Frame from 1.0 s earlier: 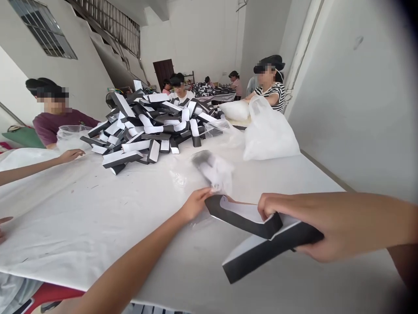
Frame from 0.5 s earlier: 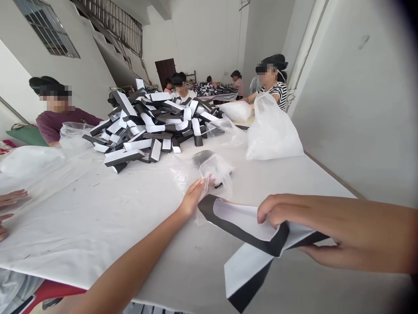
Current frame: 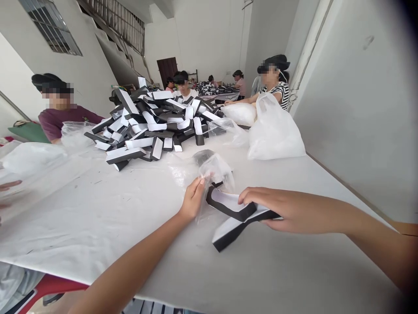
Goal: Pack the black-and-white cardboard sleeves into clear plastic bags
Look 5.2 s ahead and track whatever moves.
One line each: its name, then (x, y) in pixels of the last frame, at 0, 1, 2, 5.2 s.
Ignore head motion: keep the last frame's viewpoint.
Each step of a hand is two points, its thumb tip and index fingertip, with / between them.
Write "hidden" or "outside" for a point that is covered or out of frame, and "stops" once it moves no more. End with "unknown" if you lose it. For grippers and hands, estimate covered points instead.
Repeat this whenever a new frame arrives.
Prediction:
black-and-white cardboard sleeve: (230, 202) (214, 192) (214, 192) (183, 184)
black-and-white cardboard sleeve: (240, 227) (252, 180) (240, 227) hidden
left hand: (205, 180)/(214, 175) (200, 181)/(211, 176) (211, 187)/(220, 181) (215, 207)/(226, 189)
right hand: (267, 218)/(244, 206) (263, 171)/(259, 160) (226, 216)/(220, 191) unknown

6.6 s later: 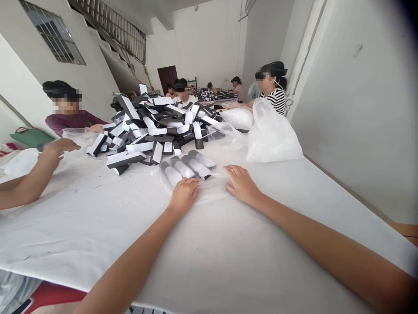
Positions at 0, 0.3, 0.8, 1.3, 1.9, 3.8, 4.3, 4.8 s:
clear plastic bag: (195, 174) (191, 173) (192, 173) (188, 175) (188, 178) (190, 174) (178, 172) (184, 172)
black-and-white cardboard sleeve: (198, 135) (198, 135) (196, 136) (204, 142) (199, 177) (177, 170) (180, 166) (183, 162)
left hand: (198, 188)/(202, 186) (207, 197)/(216, 189) (206, 197)/(216, 190) (207, 192)/(215, 189) (201, 185)/(207, 186) (180, 180)/(186, 164) (161, 175)/(165, 163) (166, 177)/(171, 167)
right hand: (229, 183)/(221, 170) (213, 177)/(199, 164) (204, 149)/(198, 140) (200, 151)/(202, 153) (203, 174)/(201, 183) (183, 166)/(181, 172) unknown

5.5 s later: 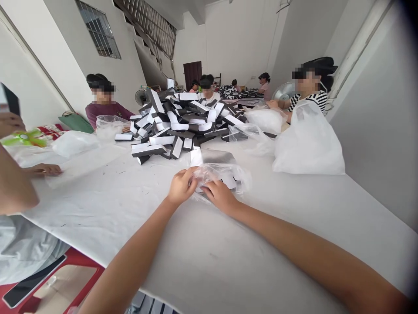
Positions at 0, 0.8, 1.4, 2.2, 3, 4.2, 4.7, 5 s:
clear plastic bag: (217, 173) (216, 174) (218, 174) (219, 174) (217, 178) (228, 169) (235, 194) (235, 194)
black-and-white cardboard sleeve: (177, 147) (177, 147) (177, 147) (177, 147) (177, 147) (176, 150) (207, 172) (225, 142)
left hand: (193, 178)/(199, 170) (193, 179)/(201, 176) (196, 180)/(198, 184) (197, 177)/(202, 177) (202, 179)/(202, 183) (168, 151)/(169, 153) (181, 162)/(186, 166) (202, 175)/(200, 162)
right hand: (202, 188)/(202, 192) (207, 185)/(199, 178) (199, 194)/(197, 189) (203, 191)/(201, 186) (209, 181)/(202, 169) (223, 176)/(218, 166) (220, 182)/(219, 161) (235, 152)/(232, 139)

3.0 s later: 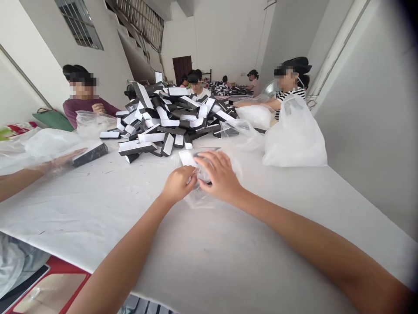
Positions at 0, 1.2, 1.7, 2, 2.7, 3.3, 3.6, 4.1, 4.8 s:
clear plastic bag: (208, 173) (220, 163) (226, 187) (226, 187) (212, 173) (212, 179) (212, 172) (203, 168) (196, 165)
black-and-white cardboard sleeve: (168, 144) (165, 146) (196, 167) (215, 136) (257, 200) (224, 183) (213, 170) (208, 163) (203, 154)
left hand: (193, 175)/(194, 180) (157, 147)/(159, 150) (171, 159)/(176, 163) (193, 171)/(191, 158) (194, 175)/(191, 182) (194, 174)/(199, 168) (192, 177)/(201, 173) (190, 175)/(197, 174) (185, 173)/(196, 178)
right hand: (201, 177)/(193, 165) (214, 172)/(209, 161) (211, 177)/(210, 156) (225, 146)/(222, 134) (263, 190)/(258, 203) (232, 180)/(222, 183) (219, 169)/(210, 171) unknown

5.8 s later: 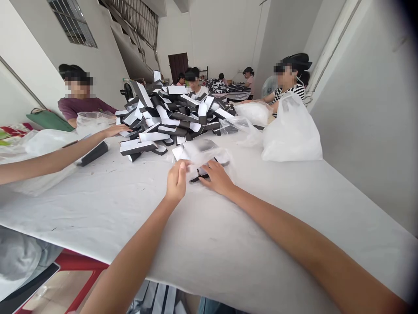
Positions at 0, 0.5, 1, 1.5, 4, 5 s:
clear plastic bag: (199, 161) (201, 160) (206, 162) (216, 167) (203, 166) (209, 165)
black-and-white cardboard sleeve: (160, 149) (160, 149) (165, 158) (184, 165) (207, 165) (214, 165)
black-and-white cardboard sleeve: (138, 147) (138, 146) (128, 172) stops
left hand: (182, 162)/(192, 167) (162, 159)/(159, 148) (169, 168)/(167, 167) (163, 175)/(161, 179) (196, 154)/(196, 157) (206, 161)/(205, 163)
right hand: (201, 177)/(198, 166) (203, 176)/(194, 174) (200, 181)/(193, 182) (208, 180)/(205, 165) (208, 170)/(204, 159) (224, 171)/(213, 170)

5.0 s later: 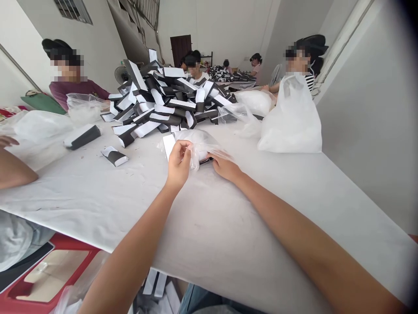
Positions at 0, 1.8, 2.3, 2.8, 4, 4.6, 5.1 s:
clear plastic bag: (195, 150) (192, 148) (190, 153) (205, 151) (205, 151) (195, 149) (197, 150)
black-and-white cardboard sleeve: (115, 156) (115, 156) (115, 156) (114, 155) (217, 107) (226, 162) (215, 139)
left hand: (192, 146)/(192, 149) (186, 145)/(187, 147) (155, 145)/(150, 140) (125, 159)/(102, 154) (214, 156)/(194, 118) (186, 126)/(187, 126) (187, 128)/(189, 133)

